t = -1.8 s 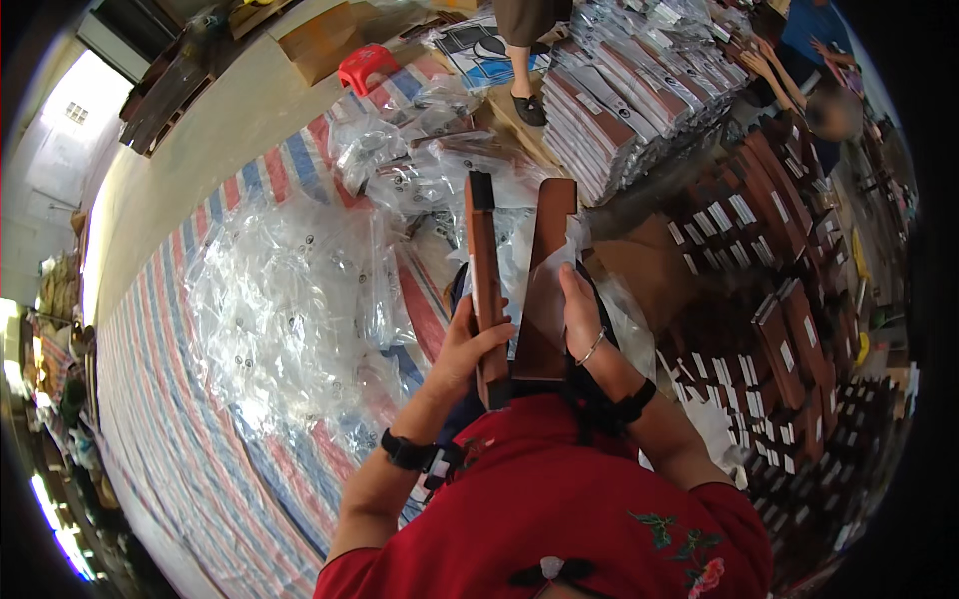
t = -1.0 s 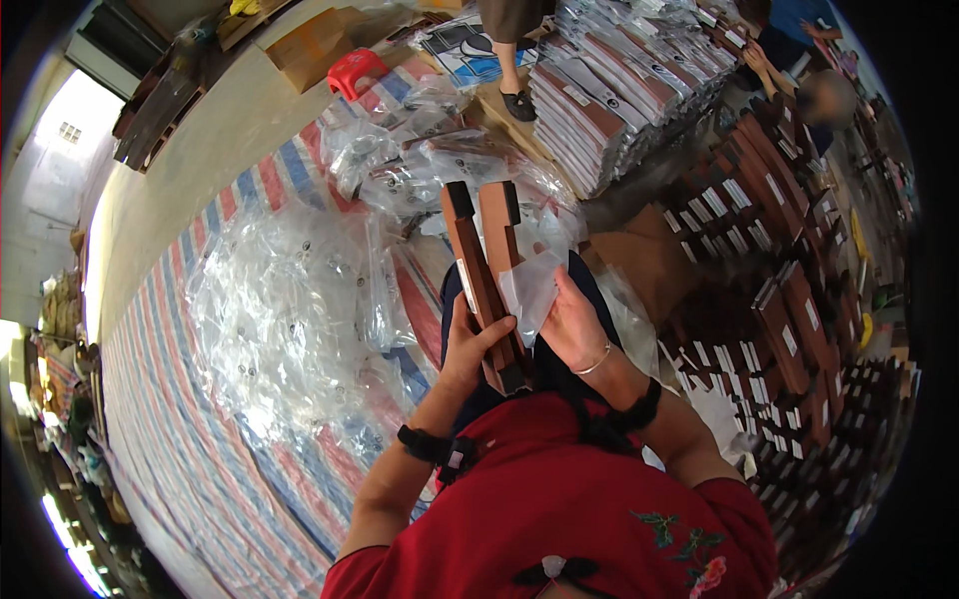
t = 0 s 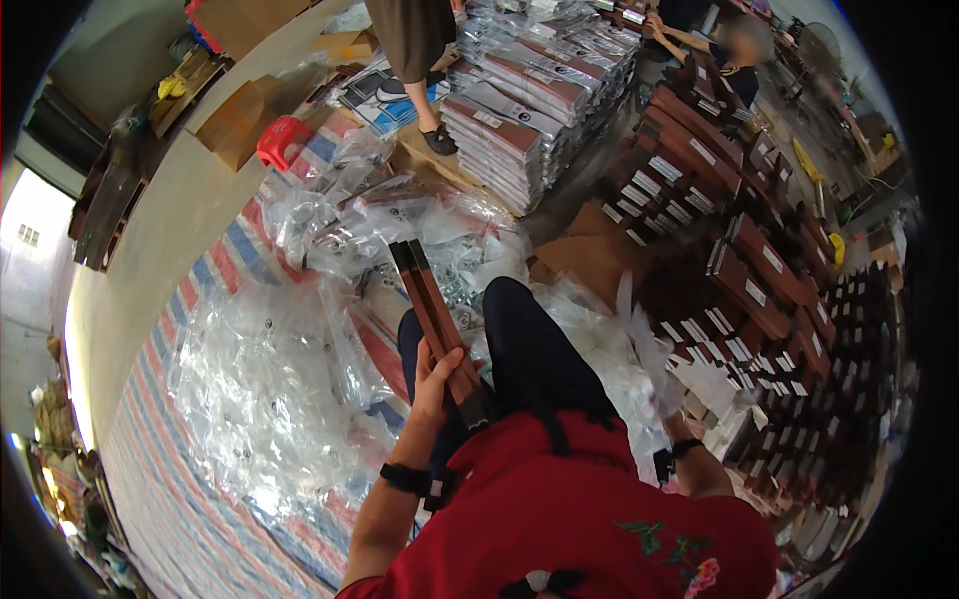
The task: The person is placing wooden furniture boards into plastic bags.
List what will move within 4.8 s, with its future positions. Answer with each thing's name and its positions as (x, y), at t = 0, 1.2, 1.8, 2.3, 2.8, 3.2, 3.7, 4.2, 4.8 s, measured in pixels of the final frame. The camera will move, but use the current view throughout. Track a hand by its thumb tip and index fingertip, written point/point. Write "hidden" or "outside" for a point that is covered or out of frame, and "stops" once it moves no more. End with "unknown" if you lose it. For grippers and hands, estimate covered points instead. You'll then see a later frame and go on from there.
bundle of brown wooden boards: (441, 329) (499, 328) (461, 358) (451, 373) (458, 378) (430, 325) (327, 279) (354, 316) (338, 270)
left hand: (464, 350)/(457, 333) (500, 370)/(481, 341) (504, 366)/(476, 343) (486, 374)/(454, 354) (487, 372)/(452, 353) (494, 361)/(452, 329) (374, 334)/(343, 331) (406, 382)/(380, 383) (394, 310)/(390, 319)
right hand: (654, 387)/(656, 385) (482, 327)/(471, 305) (480, 329)/(468, 310) (460, 340)/(445, 323) (463, 338)/(452, 325) (460, 299)/(451, 283) (519, 289)/(515, 267) (532, 294)/(528, 285) (520, 281)/(517, 276)

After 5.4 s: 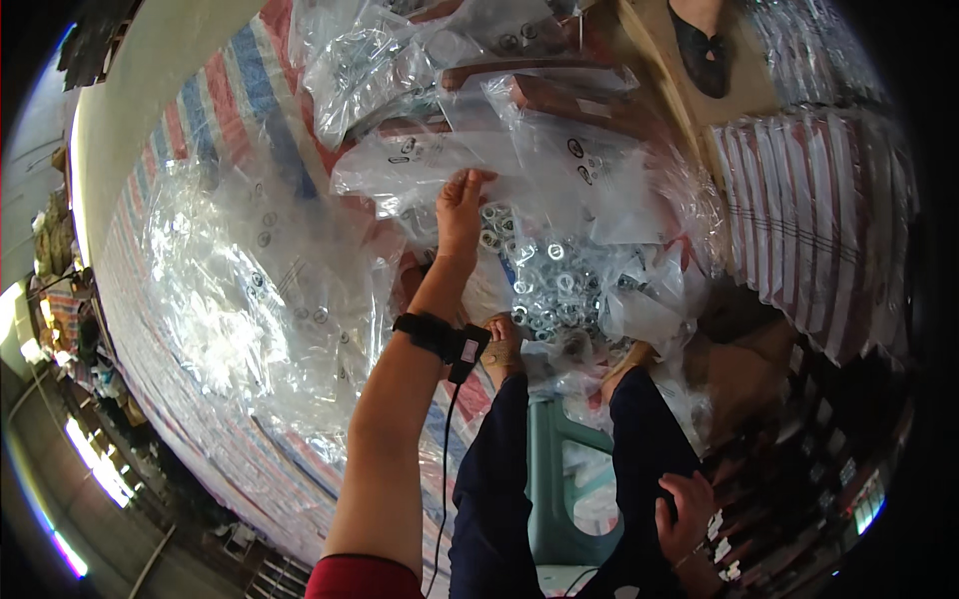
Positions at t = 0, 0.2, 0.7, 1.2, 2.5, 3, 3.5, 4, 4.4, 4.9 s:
large clear plastic bag: (420, 172) (425, 178) (447, 195) (461, 190) (574, 594) (591, 594) outside outside outside (595, 578)
bundle of brown wooden boards: (408, 132) (412, 128) (428, 149) (461, 148) (602, 562) (612, 557) (617, 558) (617, 553) (620, 549) (625, 551)
thin translucent wrapping sheet: hidden hidden hidden hidden (602, 545) (614, 533) (621, 529) (623, 524) stops
left hand: (474, 172)/(489, 173) (487, 166)/(503, 171) (406, 170)/(397, 144) (420, 153)/(419, 155) outside (432, 547)/(440, 533) (444, 549)/(435, 544) (433, 585)/(428, 584) (468, 595)/(485, 580) (536, 556)/(545, 517)

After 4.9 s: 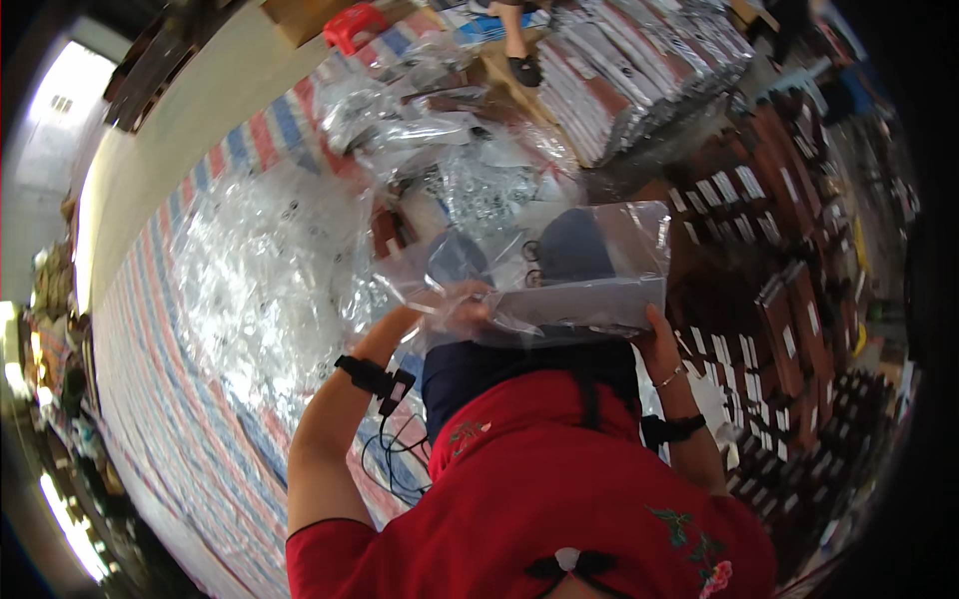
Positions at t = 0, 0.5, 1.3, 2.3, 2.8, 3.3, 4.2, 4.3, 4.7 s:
large clear plastic bag: (532, 274) (559, 251) (555, 159) (520, 244) (456, 177) (307, 337) (301, 230) stops
bundle of brown wooden boards: (574, 305) (596, 266) (523, 220) (464, 311) (315, 366) (233, 445) (415, 336) (420, 332) (466, 261)
thin translucent wrapping sheet: (574, 307) (602, 267) (530, 226) (470, 315) (314, 367) (229, 450) (417, 340) (422, 336) (472, 262)
left hand: (485, 315)/(486, 295) (490, 308)/(497, 285) (471, 300)/(455, 254) (422, 385)/(404, 331) (321, 437)/(321, 425) (281, 501)/(283, 480) (331, 340)/(343, 309) (330, 330)/(339, 292) (335, 366)/(341, 329)
right hand: (651, 306)/(633, 298) (697, 238)/(683, 231) (697, 71)/(686, 73) (619, 127)/(612, 133) (479, 105)/(473, 107) (351, 404)/(338, 412) (499, 351)/(472, 308) (504, 350)/(483, 307) (538, 301)/(516, 259)

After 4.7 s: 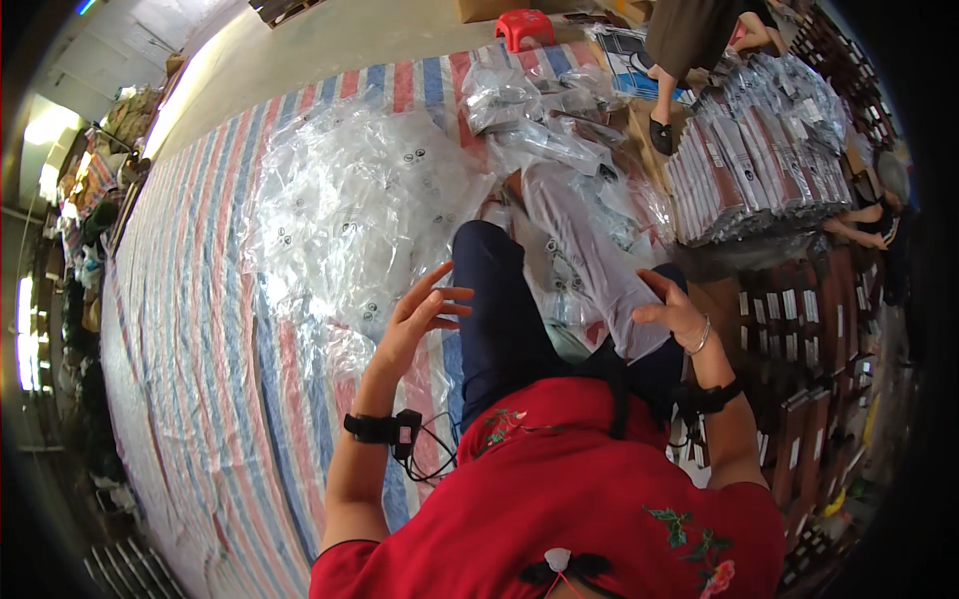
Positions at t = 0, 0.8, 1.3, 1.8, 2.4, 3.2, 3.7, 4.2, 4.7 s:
bundle of brown wooden boards: (587, 262) (617, 268) (601, 285) (598, 276) (620, 272) (604, 275) (602, 298) (622, 289) (649, 295)
thin translucent wrapping sheet: (592, 265) (622, 272) (615, 294) (620, 279) (646, 276) (630, 272) (634, 267) (665, 259) (635, 219)
left hand: (440, 293)/(452, 267) (507, 299)/(505, 276) (580, 275)/(614, 258) (588, 265)/(591, 251) (551, 262)/(554, 243) (612, 276)/(608, 259) (603, 277)/(618, 277) (632, 286)/(634, 275) (662, 306)/(652, 277)
right hand: (635, 319)/(624, 281) (655, 316)/(639, 294) (640, 314)/(584, 333) (606, 338)/(592, 320) (622, 336)/(628, 305) (618, 323)/(620, 328) (671, 325)/(665, 317) (673, 293)/(672, 284) (671, 255)/(661, 248)

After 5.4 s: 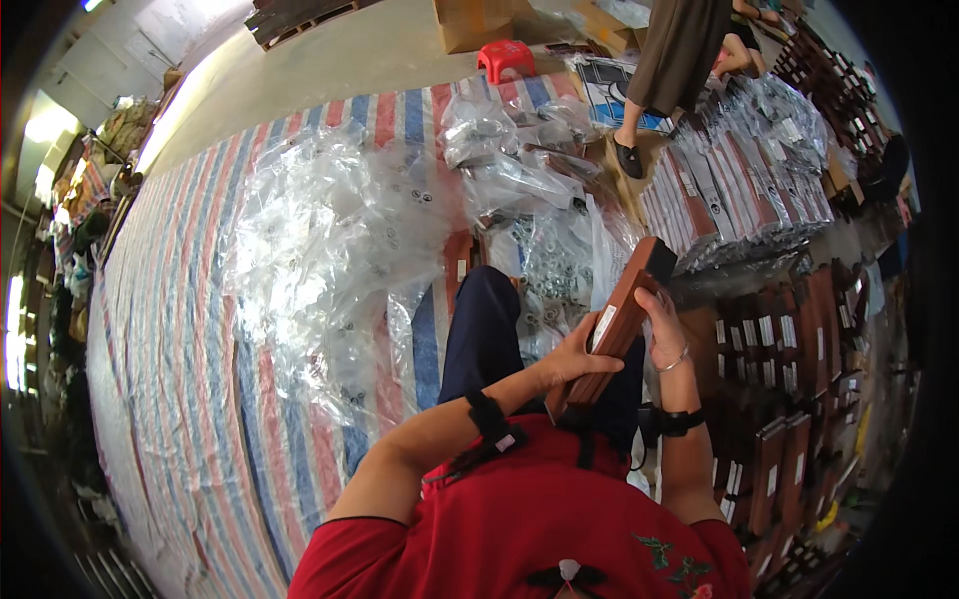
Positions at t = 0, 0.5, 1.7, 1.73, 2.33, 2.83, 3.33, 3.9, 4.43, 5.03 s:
bundle of brown wooden boards: (614, 326) (595, 286) (379, 229) (369, 228) (426, 261) (396, 275) (435, 263) (447, 273) (444, 246) (446, 250)
thin translucent wrapping sheet: (605, 258) (626, 290) (662, 351) (655, 355) (668, 368) (681, 373) (686, 374) (680, 384) (680, 372) (661, 375)
left hand: (622, 365)/(611, 315) (586, 339)/(574, 301) (368, 262)/(346, 259) (362, 258)/(339, 256) (423, 321)/(409, 321) (392, 321)/(368, 314) (437, 321)/(418, 312) (444, 335)/(423, 320) (441, 302)/(421, 289) (437, 307)/(412, 283)
right hand: (640, 291)/(633, 279) (633, 286)/(630, 279) (675, 349)/(688, 345) (677, 352)/(690, 345) (691, 364)/(702, 355) (705, 371)/(718, 361) (705, 379)/(719, 369) (695, 388)/(708, 382) (694, 375)/(706, 373) (679, 381)/(694, 371)

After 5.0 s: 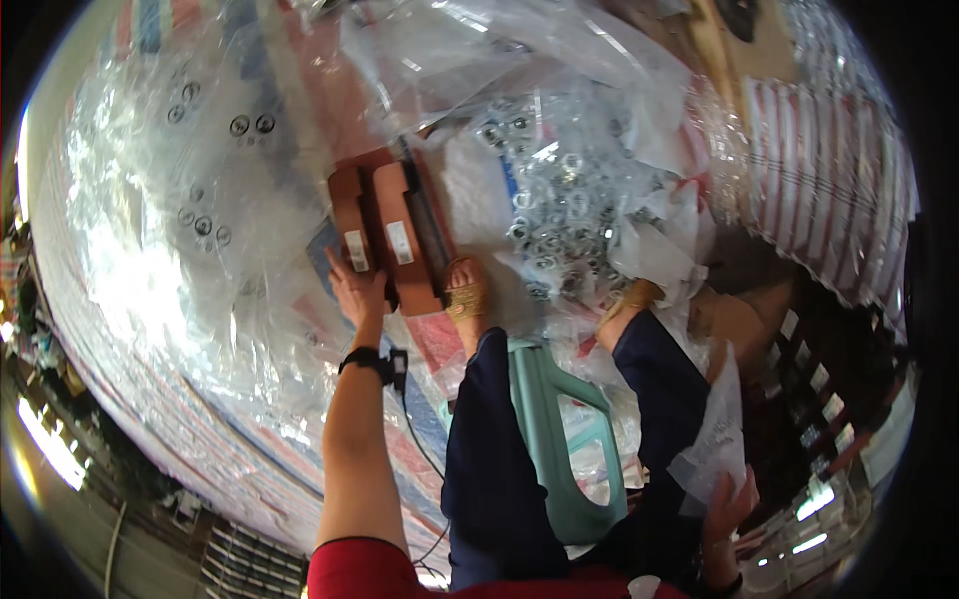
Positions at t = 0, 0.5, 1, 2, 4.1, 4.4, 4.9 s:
thin translucent wrapping sheet: (715, 442) (707, 366) hidden hidden hidden hidden hidden
clear plastic bag with brown boards: hidden (716, 39) (716, 39) (630, 36) (681, 590) (667, 581) (657, 543)
left hand: (379, 271)/(326, 250) (438, 285)/(435, 250) unknown
right hand: (728, 479)/(748, 466) (704, 413)/(719, 397) (702, 473)/(712, 448) (702, 454)/(705, 442) (691, 551)/(675, 535) (681, 545)/(664, 529) (684, 535)/(660, 518)

